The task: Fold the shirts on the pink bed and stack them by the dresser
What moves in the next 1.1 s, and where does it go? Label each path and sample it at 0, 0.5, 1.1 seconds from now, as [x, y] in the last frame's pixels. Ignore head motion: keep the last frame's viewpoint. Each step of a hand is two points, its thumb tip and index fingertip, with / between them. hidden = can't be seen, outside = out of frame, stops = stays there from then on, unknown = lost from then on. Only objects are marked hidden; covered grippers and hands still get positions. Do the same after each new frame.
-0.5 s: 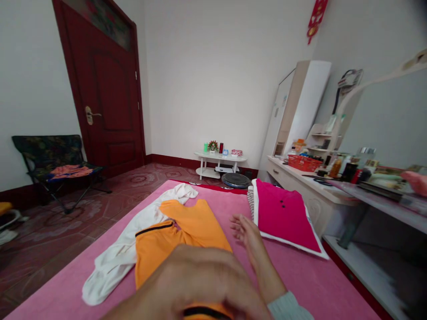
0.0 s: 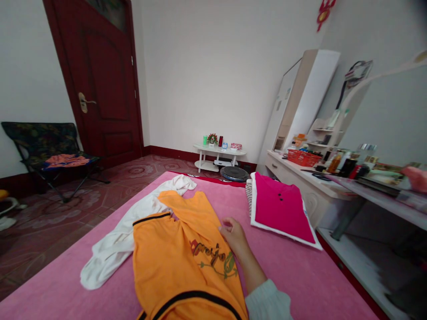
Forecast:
orange T-shirt with black trim: [187, 262] [208, 244] [222, 238]
right hand: [220, 228]/[221, 221] [243, 210]/[241, 213] [249, 211]/[257, 201]

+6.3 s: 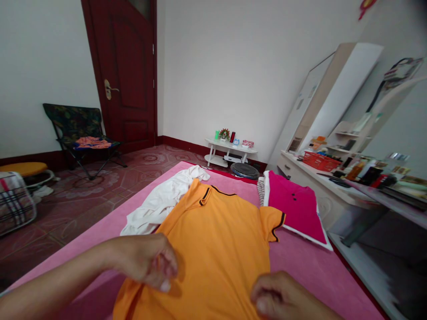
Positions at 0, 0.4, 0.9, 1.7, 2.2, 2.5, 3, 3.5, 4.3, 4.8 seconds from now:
orange T-shirt with black trim: [213, 251] [214, 248] [206, 237] [216, 235] [215, 232] [215, 233] [215, 232] [213, 230] [215, 231] [214, 236]
right hand: [252, 297]/[255, 306] [233, 228]/[232, 217] [234, 229]/[232, 219] [242, 210]/[242, 204] [246, 203]/[247, 204] [247, 203]/[246, 203] [246, 203]/[248, 198] [244, 202]/[244, 200] [246, 201]/[244, 200] [237, 203]/[239, 194]

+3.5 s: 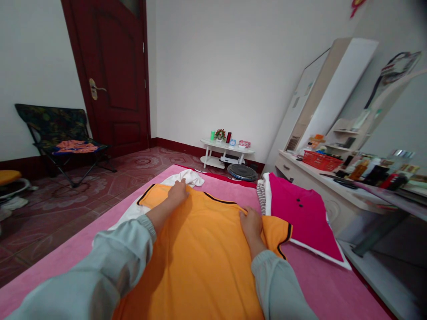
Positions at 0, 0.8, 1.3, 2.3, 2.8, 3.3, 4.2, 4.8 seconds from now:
orange T-shirt with black trim: [207, 249] [209, 249] [208, 257] [195, 307] [200, 301] [203, 295] [196, 246] [186, 263]
left hand: [186, 192]/[185, 180] [197, 193]/[199, 192] [208, 217]/[207, 204] unknown
right hand: [243, 211]/[243, 208] [245, 209]/[243, 208] [235, 212]/[237, 201] outside unknown

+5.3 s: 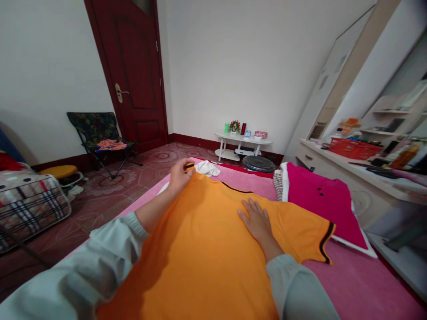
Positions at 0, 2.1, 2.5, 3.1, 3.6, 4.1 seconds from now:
orange T-shirt with black trim: [215, 240] [237, 247] [236, 246] [239, 240] [238, 237] [241, 241]
left hand: [194, 174]/[195, 166] outside [222, 213]/[222, 201] [226, 215]/[229, 206] [227, 215]/[225, 199] [226, 215]/[224, 201]
right hand: [241, 211]/[244, 201] [243, 196]/[248, 190] [228, 205]/[220, 195] [240, 187]/[241, 186] [230, 182]/[230, 183] [243, 193]/[242, 191]

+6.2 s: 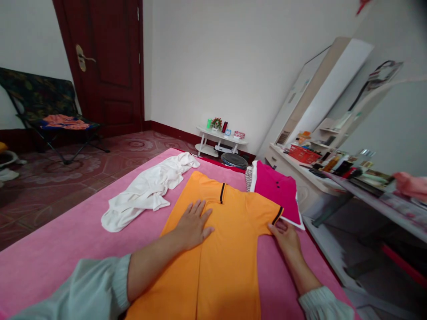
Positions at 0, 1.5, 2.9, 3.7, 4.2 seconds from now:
orange T-shirt with black trim: hidden [197, 259] [199, 227] [199, 233] [191, 243]
left hand: [214, 227]/[211, 209] [207, 205]/[209, 194] [201, 196]/[209, 193] [200, 192]/[200, 190] [193, 195]/[199, 189]

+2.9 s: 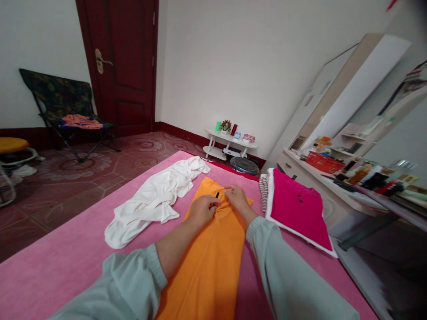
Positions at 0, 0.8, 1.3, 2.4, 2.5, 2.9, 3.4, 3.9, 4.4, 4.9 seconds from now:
orange T-shirt with black trim: [210, 244] [210, 251] [200, 263] [215, 271] [218, 262] [220, 234] [215, 231] [215, 231] [216, 230] [214, 233]
left hand: [213, 208]/[221, 204] [212, 203]/[212, 200] [204, 206]/[210, 199] outside [206, 236]/[203, 234] [208, 217]/[212, 209] [227, 250]/[231, 229] [231, 255]/[239, 236] [232, 255]/[238, 235] [204, 216]/[203, 206]
right hand: [225, 192]/[224, 190] [245, 201]/[246, 195] [243, 229]/[237, 213] outside [248, 247]/[237, 234] [240, 228]/[242, 221] [241, 213]/[236, 213] [244, 195]/[242, 196] [237, 201]/[243, 192] [223, 246]/[230, 224]

